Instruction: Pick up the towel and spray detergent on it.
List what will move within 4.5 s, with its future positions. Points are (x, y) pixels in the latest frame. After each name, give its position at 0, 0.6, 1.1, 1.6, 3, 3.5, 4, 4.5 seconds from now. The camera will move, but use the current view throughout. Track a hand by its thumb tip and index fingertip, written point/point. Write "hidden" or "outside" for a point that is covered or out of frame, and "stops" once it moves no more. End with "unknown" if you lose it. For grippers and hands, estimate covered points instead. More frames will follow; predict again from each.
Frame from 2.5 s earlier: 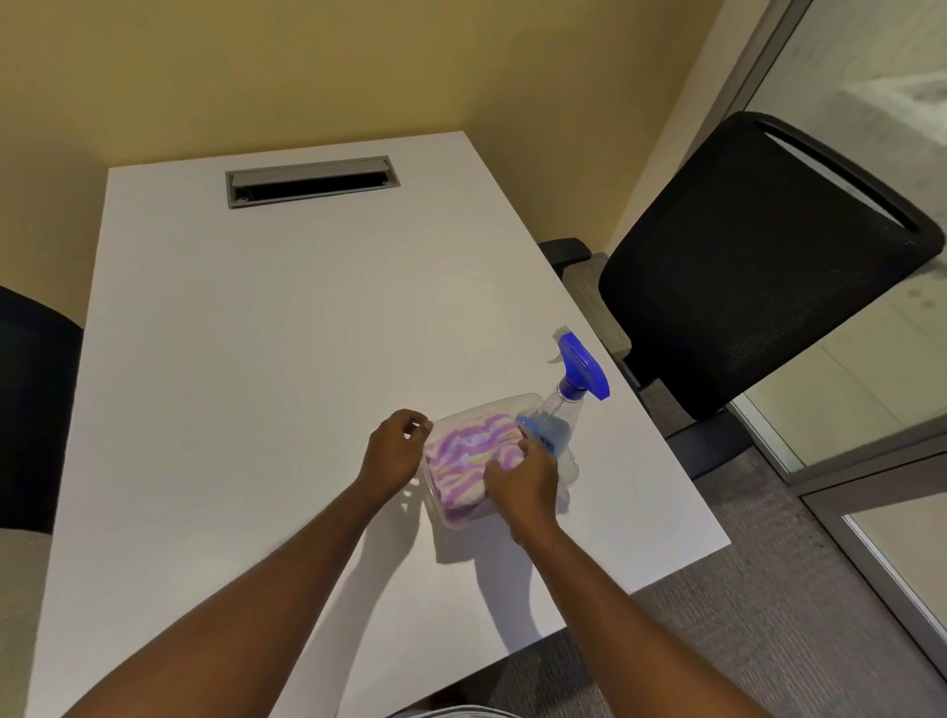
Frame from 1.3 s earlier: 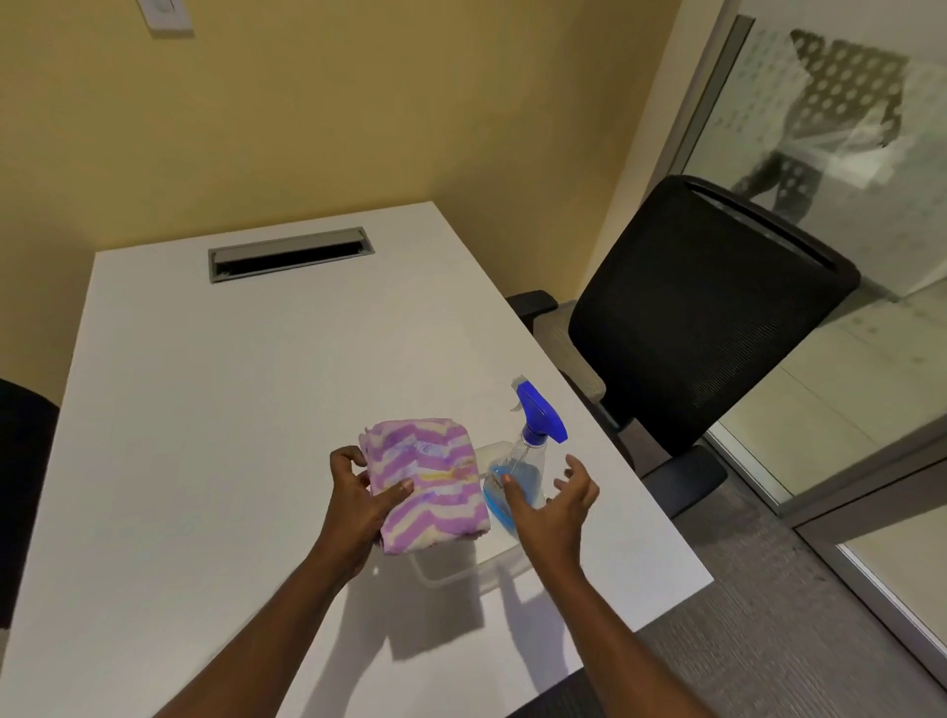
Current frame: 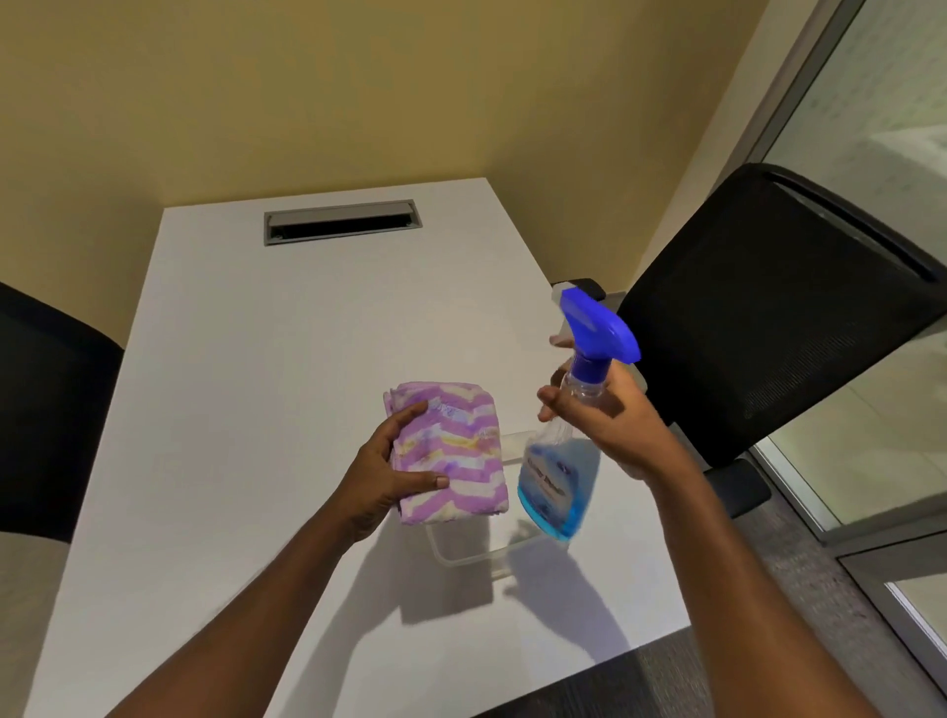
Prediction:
purple and white zigzag towel: (448, 450) (449, 451) (455, 451) (449, 445) (441, 448) (427, 459) (418, 483) (435, 485)
blue detergent spray bottle: (571, 429) (573, 544) (569, 586) (565, 619) (564, 520) (547, 452) (533, 451) (540, 451)
left hand: (452, 482)/(433, 409) (457, 479)/(431, 400) (464, 486)/(438, 401) (456, 474)/(432, 396) (447, 480)/(427, 398) (432, 488)/(414, 409) (423, 512)/(403, 432) (436, 511)/(415, 432)
right hand: (542, 393)/(551, 370) (507, 512)/(498, 472) (493, 537)/(494, 501) (490, 568)/(493, 524) (511, 479)/(535, 419) (516, 428)/(543, 385) (505, 428)/(528, 387) (515, 434)/(536, 399)

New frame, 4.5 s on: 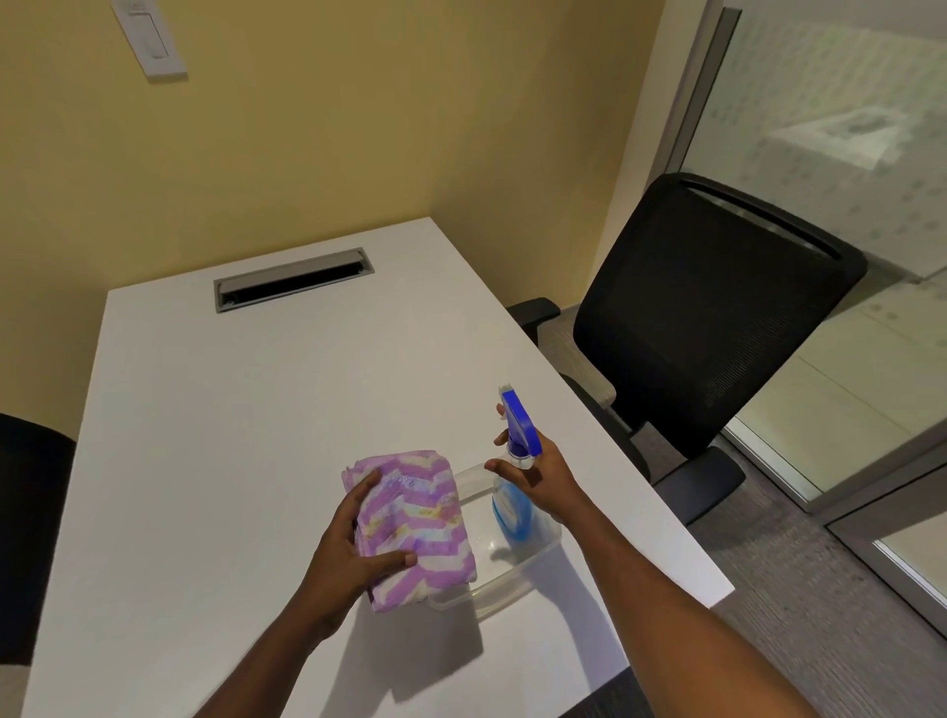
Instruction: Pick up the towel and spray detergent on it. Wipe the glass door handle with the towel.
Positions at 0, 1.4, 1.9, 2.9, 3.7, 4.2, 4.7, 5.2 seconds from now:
purple and white zigzag towel: (413, 527) (684, 622) outside outside outside outside outside outside
left hand: (416, 555)/(386, 478) (702, 664)/(647, 549) outside/(944, 564) outside outside outside outside outside
right hand: (487, 462)/(502, 424) (712, 658)/(698, 574) outside outside outside outside outside outside

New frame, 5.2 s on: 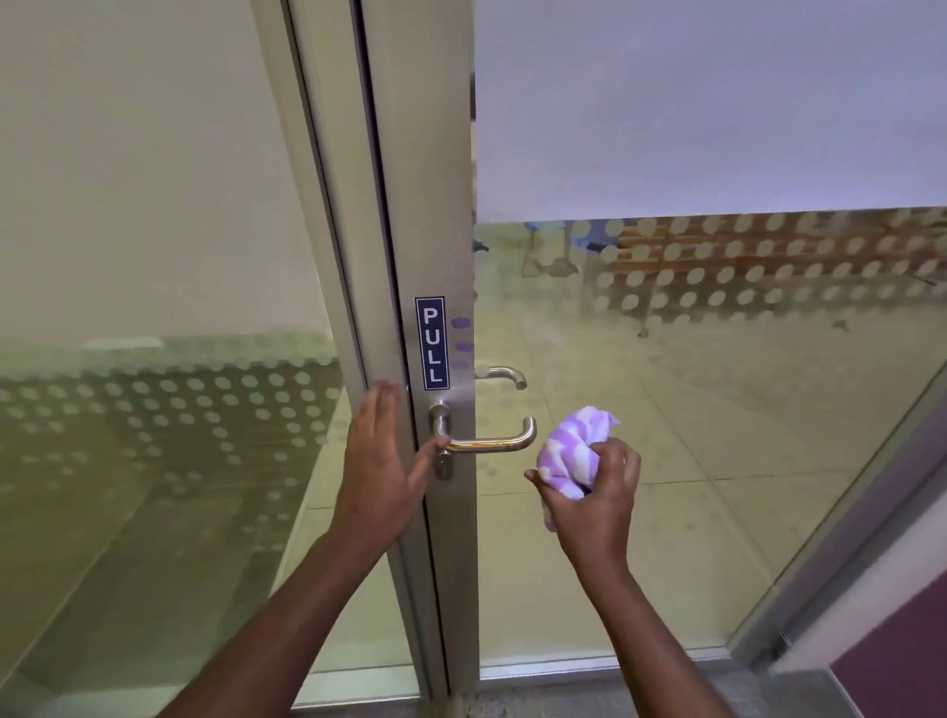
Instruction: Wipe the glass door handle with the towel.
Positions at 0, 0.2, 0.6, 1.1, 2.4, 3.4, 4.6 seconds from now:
purple and white zigzag towel: (574, 453) (538, 435) (516, 427) (514, 424) (471, 432) (530, 422) (439, 434)
left hand: (445, 434)/(394, 379) (406, 374)/(361, 320) (393, 314)/(347, 259) (408, 319)/(365, 262) (400, 321)/(356, 265) (408, 328)/(362, 267) (397, 318)/(344, 272)
right hand: (530, 476)/(579, 460) (511, 478)/(531, 454) (484, 477)/(504, 419) (459, 452)/(493, 441) (439, 441)/(427, 447) (499, 450)/(505, 426) (410, 440)/(394, 434)

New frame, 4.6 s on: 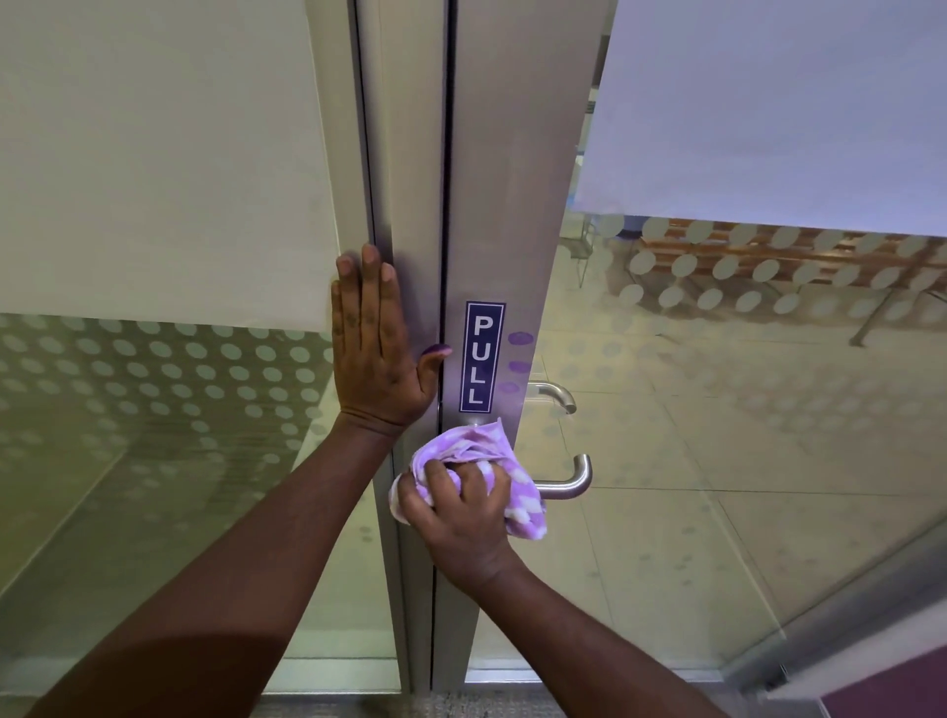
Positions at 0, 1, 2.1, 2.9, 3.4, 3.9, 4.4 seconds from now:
purple and white zigzag towel: (473, 471) (591, 481) (562, 327) (560, 400) (564, 413) (589, 345) (550, 373)
left hand: (444, 329)/(377, 259) (434, 325)/(382, 257) (441, 333)/(399, 260) stops
right hand: (436, 474)/(419, 467) (576, 513)/(540, 478) (523, 355)/(507, 312) (529, 442)/(513, 408) (534, 447)/(517, 434) (556, 360)/(573, 322) (517, 393)/(502, 372)

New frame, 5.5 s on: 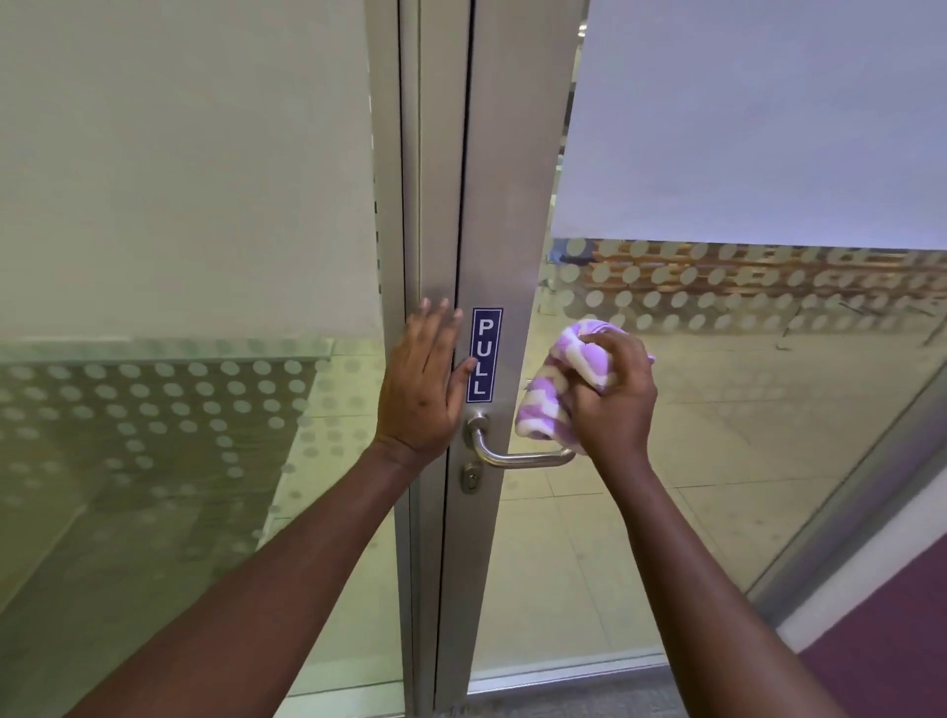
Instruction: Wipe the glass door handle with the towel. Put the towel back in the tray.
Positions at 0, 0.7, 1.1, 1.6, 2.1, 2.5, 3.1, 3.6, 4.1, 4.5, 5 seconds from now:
purple and white zigzag towel: (570, 379) (545, 430) (548, 467) (652, 627) outside outside hidden hidden hidden hidden hidden
left hand: (466, 355)/(450, 308) (497, 428)/(530, 437) (513, 489)/(492, 439) (617, 682)/(581, 588) outside outside unknown
right hand: (583, 381)/(581, 346) (554, 422)/(591, 407) (591, 470)/(603, 449) (714, 603)/(722, 547) outside outside unknown

